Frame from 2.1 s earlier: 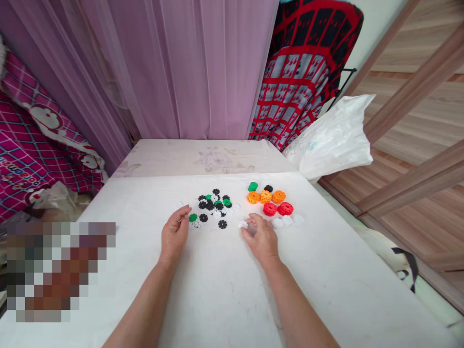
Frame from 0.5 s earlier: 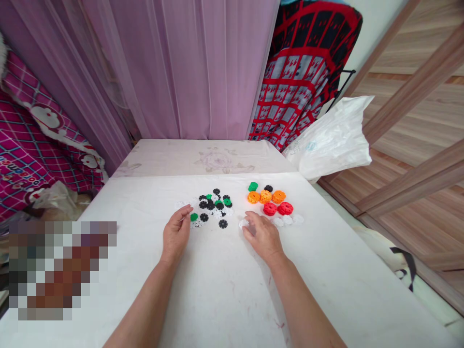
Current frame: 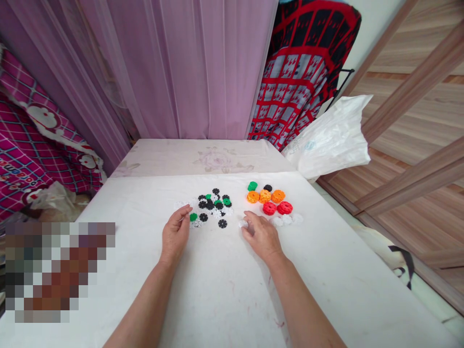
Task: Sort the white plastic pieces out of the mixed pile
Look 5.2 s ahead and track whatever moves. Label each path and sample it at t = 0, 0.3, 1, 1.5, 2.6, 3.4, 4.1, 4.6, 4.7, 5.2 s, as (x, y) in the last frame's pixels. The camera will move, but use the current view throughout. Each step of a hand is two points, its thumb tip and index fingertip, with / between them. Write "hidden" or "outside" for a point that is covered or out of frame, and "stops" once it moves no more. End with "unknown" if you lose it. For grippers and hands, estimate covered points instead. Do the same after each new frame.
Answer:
white plastic gear disc: (239, 215) (240, 215) (247, 212) (243, 223) stops
left hand: (188, 214)/(191, 209) (188, 214)/(191, 209) (188, 215)/(192, 209) (189, 214)/(192, 210) (188, 216)/(190, 208) (200, 234)/(185, 217) (200, 242)/(186, 223) (199, 240)/(191, 223) (199, 240)/(191, 223) (202, 239)/(193, 218)
right hand: (247, 228)/(243, 214) (243, 219)/(238, 213) (245, 215)/(245, 204) (247, 227)/(244, 214) (246, 224)/(243, 217) (222, 241)/(216, 243) (225, 247)/(222, 247) (220, 245)/(215, 240) (219, 244)/(216, 241) (217, 243)/(210, 228)

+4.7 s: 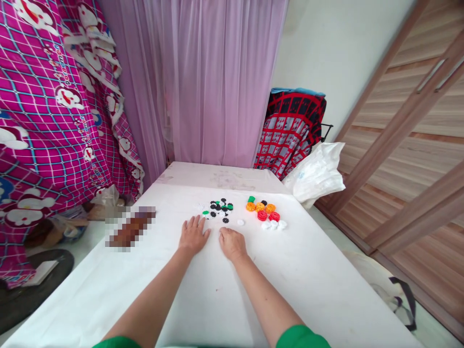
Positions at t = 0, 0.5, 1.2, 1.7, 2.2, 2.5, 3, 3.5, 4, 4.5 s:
left hand: (209, 229)/(204, 218) (211, 229)/(206, 215) (210, 238)/(211, 224) (213, 242)/(218, 227) (219, 248)/(225, 233) (221, 246)/(228, 234) (226, 246)/(230, 228) (207, 222)/(207, 218) (213, 219)/(212, 216) (213, 222)/(211, 219)
right hand: (223, 235)/(220, 234) (221, 233)/(217, 223) (217, 233)/(213, 222) (218, 229)/(213, 222) (212, 227)/(208, 227) (210, 228)/(204, 228) (246, 215)/(231, 216) (241, 222)/(236, 226) (249, 222)/(244, 225) (249, 223)/(244, 226)

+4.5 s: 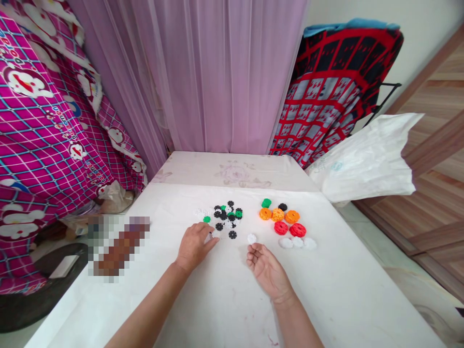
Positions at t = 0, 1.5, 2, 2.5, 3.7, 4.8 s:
white plastic gear disc: (209, 236) (220, 244) (220, 246) (232, 250) (251, 238) hidden
left hand: (216, 237)/(214, 231) (193, 240)/(199, 236) stops
right hand: (262, 246)/(255, 246) (220, 249)/(221, 243) (223, 249)/(222, 246) (235, 252)/(233, 244) (253, 242)/(253, 230) (245, 228)/(244, 223)

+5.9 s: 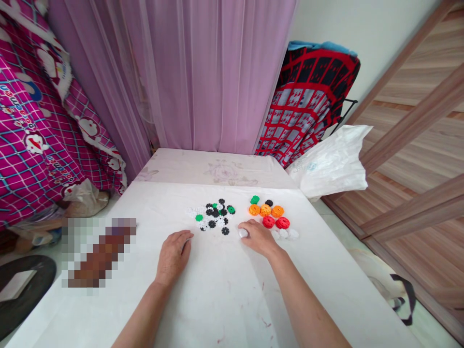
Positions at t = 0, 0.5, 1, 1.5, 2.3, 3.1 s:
white plastic gear disc: (220, 222) (220, 222) (219, 222) (237, 221) (244, 231) hidden
right hand: (246, 237)/(238, 229) (238, 231)/(235, 225) (220, 224)/(219, 219) (240, 218)/(238, 220) (252, 230)/(249, 231) (231, 216)/(225, 211)

